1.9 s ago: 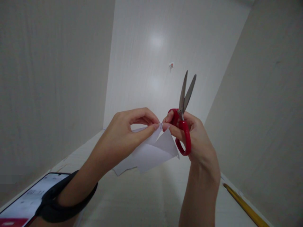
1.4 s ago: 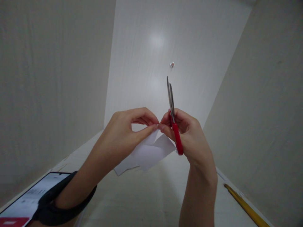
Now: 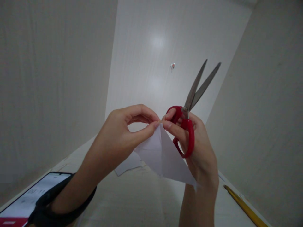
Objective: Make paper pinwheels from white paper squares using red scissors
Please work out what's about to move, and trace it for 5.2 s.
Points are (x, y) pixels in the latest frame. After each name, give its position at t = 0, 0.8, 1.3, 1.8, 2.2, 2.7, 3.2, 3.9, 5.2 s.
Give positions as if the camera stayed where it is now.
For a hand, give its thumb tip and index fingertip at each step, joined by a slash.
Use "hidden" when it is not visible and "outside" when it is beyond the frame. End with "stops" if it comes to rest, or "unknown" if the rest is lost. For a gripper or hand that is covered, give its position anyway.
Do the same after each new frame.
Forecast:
red scissors: (186, 112) (191, 112) (196, 114) (191, 115) (176, 119) (165, 123) (164, 124) (166, 125) (182, 115)
white paper square with diagonal cuts: (161, 154) (158, 154) (154, 153) (148, 149) (145, 151) (143, 150) (140, 148) (141, 149) (139, 154)
left hand: (159, 122)/(161, 126) (163, 121)/(162, 124) (165, 122)/(165, 126) (163, 122)/(163, 126) (160, 120)/(164, 123) (157, 116)/(163, 120) (158, 118)/(163, 120) (156, 118)/(162, 120) (156, 118)/(157, 123)
right hand: (159, 123)/(166, 120) (159, 121)/(169, 118) (162, 120)/(172, 120) (160, 121)/(170, 121) (158, 120)/(167, 121) (151, 131)/(160, 130) (152, 131)/(165, 131) (161, 134)/(170, 134) (150, 131)/(168, 125)

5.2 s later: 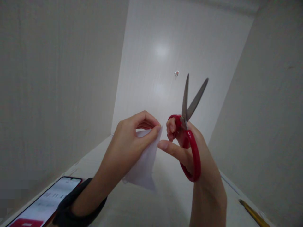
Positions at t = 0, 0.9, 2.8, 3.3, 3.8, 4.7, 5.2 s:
red scissors: (185, 124) (178, 126) hidden outside hidden hidden hidden
white paper square with diagonal cuts: (144, 161) (158, 157) (163, 158) hidden hidden hidden hidden
left hand: (160, 126)/(162, 131) (164, 129)/(164, 129) (156, 126)/(147, 131) unknown

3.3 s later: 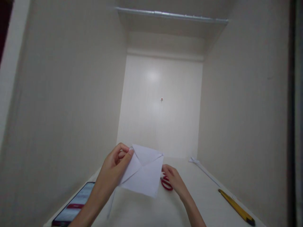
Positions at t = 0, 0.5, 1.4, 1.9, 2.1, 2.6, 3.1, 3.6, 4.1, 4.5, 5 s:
red scissors: (165, 181) (175, 210) (175, 210) (175, 210) (175, 210) (175, 210) (175, 210) (175, 210) hidden hidden hidden
white paper square with diagonal cuts: (143, 169) (150, 212) outside outside outside outside outside outside outside outside outside
left hand: (139, 150)/(129, 156) (150, 191)/(137, 186) (159, 219)/(150, 216) outside/(143, 212) outside/(137, 213) outside/(137, 219) outside/(140, 220) outside outside outside outside/(137, 222)
right hand: (161, 162)/(157, 169) (163, 182)/(167, 183) (182, 206)/(181, 221) outside outside outside outside outside/(148, 215) outside outside/(154, 221) unknown

